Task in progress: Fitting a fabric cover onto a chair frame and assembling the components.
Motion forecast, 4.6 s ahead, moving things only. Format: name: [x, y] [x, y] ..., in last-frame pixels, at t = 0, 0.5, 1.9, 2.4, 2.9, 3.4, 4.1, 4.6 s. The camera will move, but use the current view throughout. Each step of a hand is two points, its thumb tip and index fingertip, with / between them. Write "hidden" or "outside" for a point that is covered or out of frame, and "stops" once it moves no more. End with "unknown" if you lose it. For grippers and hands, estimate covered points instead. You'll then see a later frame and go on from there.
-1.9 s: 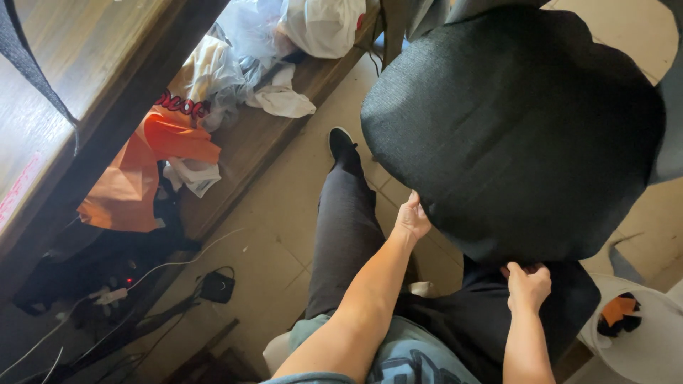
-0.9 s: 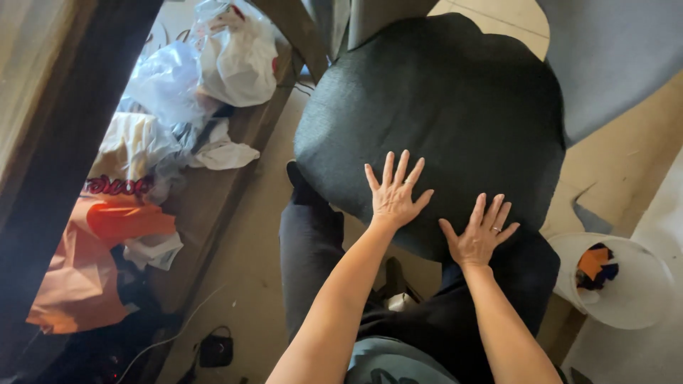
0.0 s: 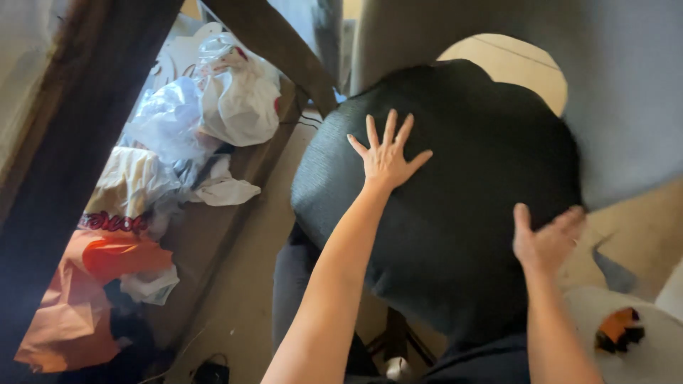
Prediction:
black fabric seat cover: [443, 192] [459, 185] [451, 195] [445, 186] [458, 194] [468, 185] [475, 193] [470, 193]
left hand: [431, 154]/[413, 116] [363, 108]/[347, 102] [329, 138]/[331, 153] [324, 153]/[322, 165] [313, 179]/[319, 195] [347, 170]/[327, 154] [486, 82]/[456, 76] [476, 75]/[458, 78]
right hand: [523, 209]/[580, 212] [550, 210]/[573, 224] unknown

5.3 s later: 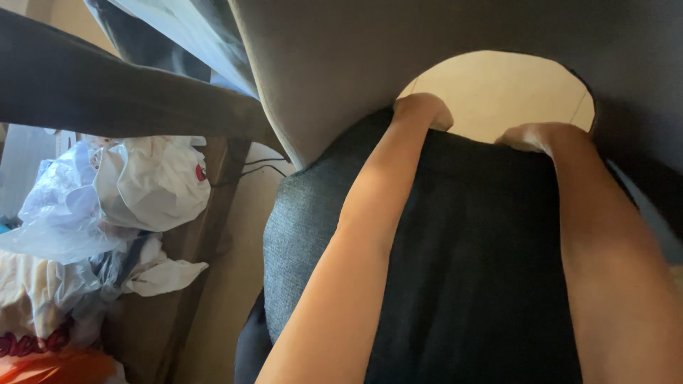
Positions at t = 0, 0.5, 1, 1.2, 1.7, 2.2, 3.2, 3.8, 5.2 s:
black fabric seat cover: [459, 272] [460, 270] [457, 265] [457, 269] [455, 269] [442, 271] [450, 281] [451, 274] [437, 263]
left hand: [437, 124]/[430, 125] [450, 122]/[429, 115] [435, 110]/[433, 112] [431, 120]/[426, 126] [427, 120]/[423, 122] [472, 122]/[430, 123] [530, 137]/[525, 133] [563, 144]/[552, 141] [619, 269]/[620, 244]
right hand: [494, 141]/[516, 153] [501, 139]/[498, 140] [503, 129]/[505, 133] [497, 136]/[509, 140] [511, 150]/[520, 158] [510, 151]/[522, 145] [544, 186]/[585, 158] [597, 192]/[598, 184] [572, 233]/[563, 233]

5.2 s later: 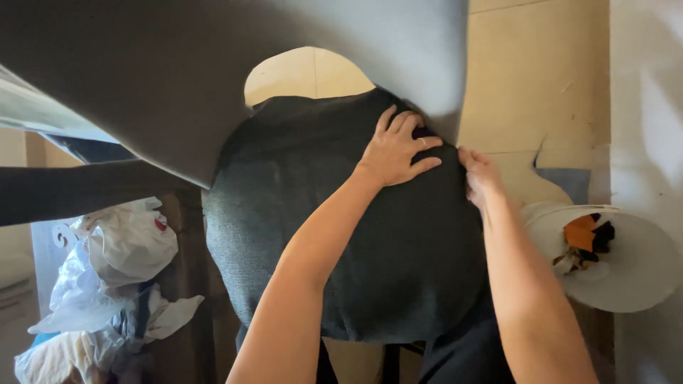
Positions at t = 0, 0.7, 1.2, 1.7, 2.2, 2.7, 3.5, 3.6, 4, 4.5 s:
black fabric seat cover: [352, 219] [353, 213] [340, 207] [343, 203] [340, 209] [338, 218] [307, 216] [308, 219] [320, 212] [315, 208]
left hand: [441, 159]/[438, 141] [445, 170]/[439, 136] [356, 284]/[329, 247] [271, 294]/[270, 304] [253, 298]/[270, 294] [261, 305]/[275, 300] [249, 173]/[226, 158] [249, 173]/[227, 159] [237, 181]/[230, 178] [220, 187]/[225, 195]
right hand: [460, 150]/[458, 154] [454, 167]/[454, 165] [466, 259]/[467, 247] [441, 277]/[454, 272] [465, 272]/[485, 267] [462, 227]/[490, 218] [248, 156]/[235, 141] [245, 150]/[235, 138] [268, 117]/[267, 115] [263, 116]/[270, 112]

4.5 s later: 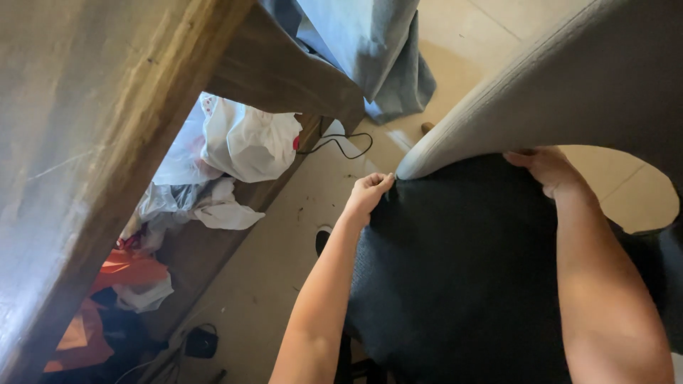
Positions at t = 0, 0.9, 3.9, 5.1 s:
black fabric seat cover: [475, 283] [479, 285] outside outside
grey upholstered chair with wooden legs: [608, 91] [608, 91] outside outside
left hand: [393, 176]/[390, 187] [390, 177]/[387, 186] outside outside
right hand: [502, 157]/[501, 149] [510, 160]/[517, 164] outside outside

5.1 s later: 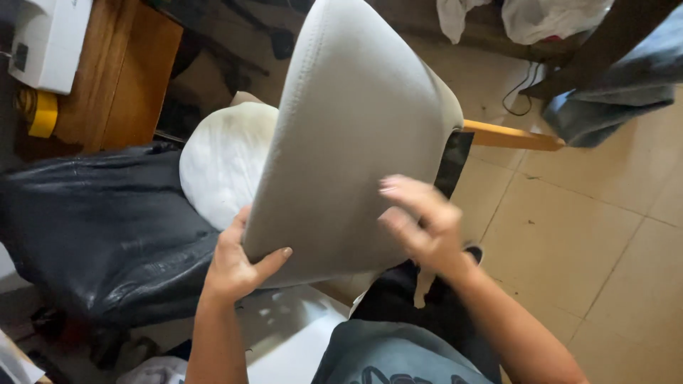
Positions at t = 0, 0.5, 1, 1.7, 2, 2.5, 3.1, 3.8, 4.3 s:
black fabric seat cover: [454, 165] [430, 187] [375, 175] [345, 174] [357, 177] [351, 179] [349, 181] [344, 178] [344, 177]
grey upholstered chair with wooden legs: [357, 155] [335, 150] [294, 174] [287, 169] [281, 156] [265, 177] stops
left hand: [288, 254]/[273, 208] [272, 214]/[214, 190] [204, 207]/[187, 226] [215, 190]/[199, 205] [227, 179]/[209, 181] [361, 146]/[361, 137] [362, 145]/[361, 137] [360, 147]/[355, 139] [372, 149]/[360, 135]
right hand: [379, 222]/[388, 189] [455, 140]/[471, 132] [410, 164]/[424, 157] [375, 140]/[390, 140] [376, 139]/[386, 129] [372, 141]/[376, 132] [372, 142]/[371, 137] [367, 136]/[370, 139] [375, 134]/[375, 133]

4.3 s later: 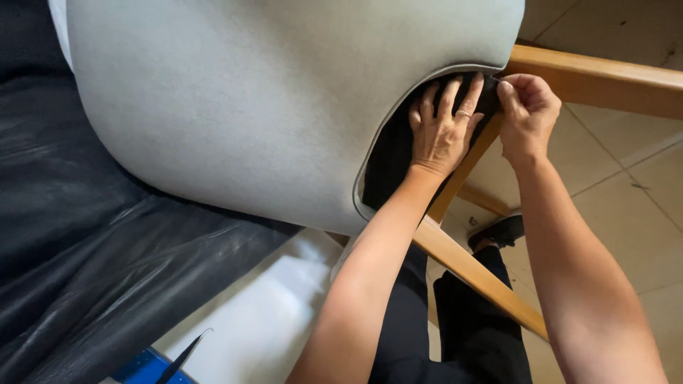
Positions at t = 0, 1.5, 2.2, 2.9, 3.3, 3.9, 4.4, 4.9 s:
black fabric seat cover: [406, 147] [449, 131] [431, 133] [426, 129] [429, 129] [426, 131] [425, 132] [423, 126]
left hand: [481, 113]/[478, 81] [404, 157]/[415, 152] [390, 200]/[392, 209] [395, 206]/[396, 186] [395, 204]/[393, 200] [398, 210]/[396, 198] [403, 216]/[398, 200] [402, 217]/[418, 194]
right hand: [504, 82]/[505, 81] [411, 225]/[426, 227] [410, 216]/[411, 214] [412, 218]/[413, 216] [409, 221]/[423, 205] [402, 221]/[407, 208] [404, 218]/[410, 216] [406, 216]/[425, 208]

